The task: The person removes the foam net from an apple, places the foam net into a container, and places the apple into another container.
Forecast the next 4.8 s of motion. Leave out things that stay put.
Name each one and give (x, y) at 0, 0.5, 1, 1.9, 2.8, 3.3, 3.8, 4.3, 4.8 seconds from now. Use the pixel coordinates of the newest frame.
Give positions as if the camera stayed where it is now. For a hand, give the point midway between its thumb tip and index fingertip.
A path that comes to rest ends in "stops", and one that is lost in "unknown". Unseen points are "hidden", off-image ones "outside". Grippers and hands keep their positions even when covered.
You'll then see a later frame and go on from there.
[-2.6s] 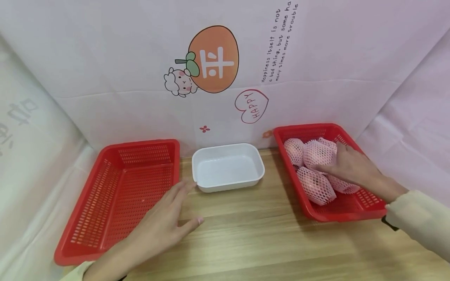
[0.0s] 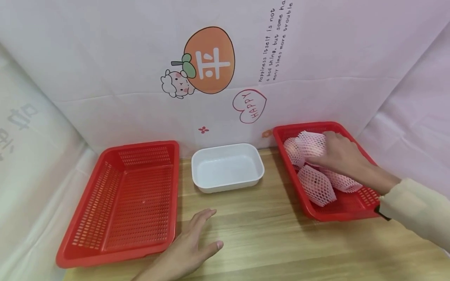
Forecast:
red apple: (311, 147) (294, 154) (272, 176) (246, 211) (241, 214) (241, 216) (244, 216) stops
white foam net: (311, 146) (292, 154) (270, 175) (244, 210) (239, 214) (240, 216) (242, 216) stops
left hand: (226, 225) (223, 225) (223, 225) (227, 236) unknown
right hand: (318, 154) (297, 157) (276, 177) (253, 212) (248, 215) stops

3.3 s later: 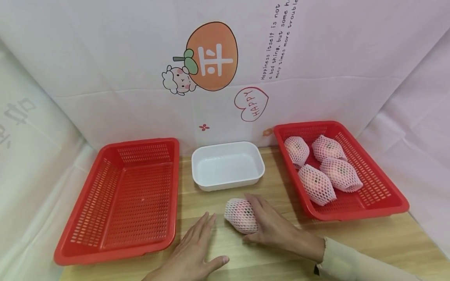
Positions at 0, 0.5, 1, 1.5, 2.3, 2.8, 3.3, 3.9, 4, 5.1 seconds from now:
red apple: (242, 215) (244, 215) (244, 214) (246, 212) (240, 221) (239, 224) (238, 227) (236, 228) (236, 228) (229, 230)
white foam net: (240, 215) (243, 215) (243, 214) (244, 212) (238, 221) (237, 224) (236, 227) (235, 228) (235, 228) (230, 231)
left hand: (226, 234) (224, 225) (223, 220) (222, 217) (222, 218) (224, 219) (228, 223) (230, 227) stops
right hand: (248, 216) (250, 214) (250, 215) (250, 214) (247, 221) (244, 224) (243, 226) (243, 225) (242, 225) (235, 226)

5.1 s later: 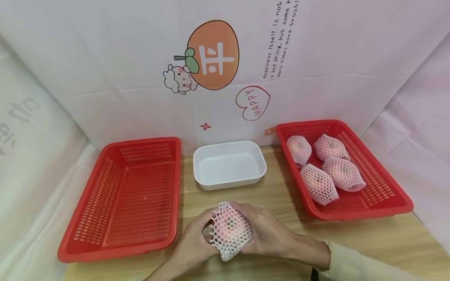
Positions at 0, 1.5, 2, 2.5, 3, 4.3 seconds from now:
red apple: (230, 229) (213, 225) (207, 229) (201, 229) (188, 213) (146, 153)
white foam net: (231, 230) (229, 223) (231, 207) (235, 171) (238, 145) (232, 150)
left hand: (233, 227) (220, 225) (214, 228) (209, 229) (195, 213) (150, 146)
right hand: (236, 225) (244, 222) (250, 203) (249, 172) (251, 146) (244, 144)

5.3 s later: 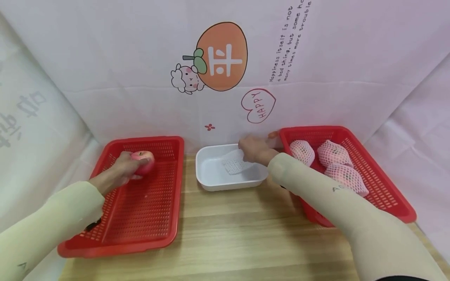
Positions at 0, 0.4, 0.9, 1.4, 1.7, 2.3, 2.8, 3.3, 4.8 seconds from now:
left hand: (148, 157) (139, 160) (139, 159) (139, 161) (139, 161) (139, 154) (137, 148) (140, 144) (188, 171)
right hand: (247, 155) (249, 155) (248, 152) (249, 152) (251, 151) (258, 147) (267, 143) (276, 142) (331, 181)

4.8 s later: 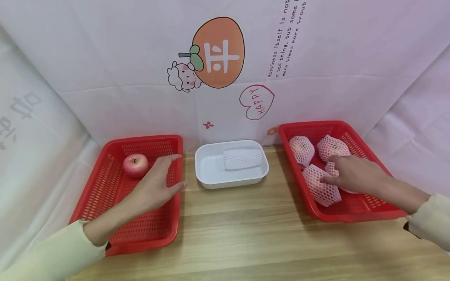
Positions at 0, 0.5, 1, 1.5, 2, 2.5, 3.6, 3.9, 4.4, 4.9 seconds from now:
apple wrapped in foam net: (321, 185) (321, 185) (321, 185) (318, 182) (317, 180) (315, 178) (314, 173) (317, 169) (322, 155) (302, 155)
left hand: (187, 170) (199, 182) (203, 189) (204, 193) (207, 196) (212, 204) (217, 211) (217, 213) (219, 217) (223, 222)
right hand: (331, 176) (335, 190) (335, 195) (328, 191) (325, 188) (321, 184) (320, 179) (325, 171) (329, 160) (307, 160)

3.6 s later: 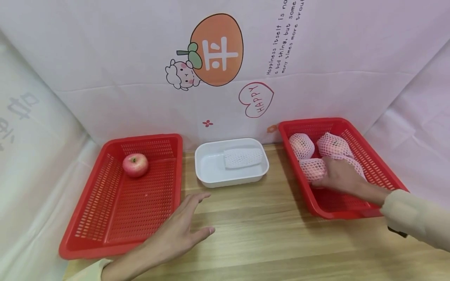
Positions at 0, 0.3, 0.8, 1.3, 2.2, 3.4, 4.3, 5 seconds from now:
apple wrapped in foam net: (314, 170) (318, 166) (322, 152) (302, 152) (258, 189) (243, 210) (244, 212) (248, 212)
left hand: (218, 210) (218, 212) (220, 216) (224, 220) (226, 226) stops
right hand: (320, 177) (325, 168) (330, 157) (308, 158) (266, 190) (251, 212) (251, 213) (261, 213)

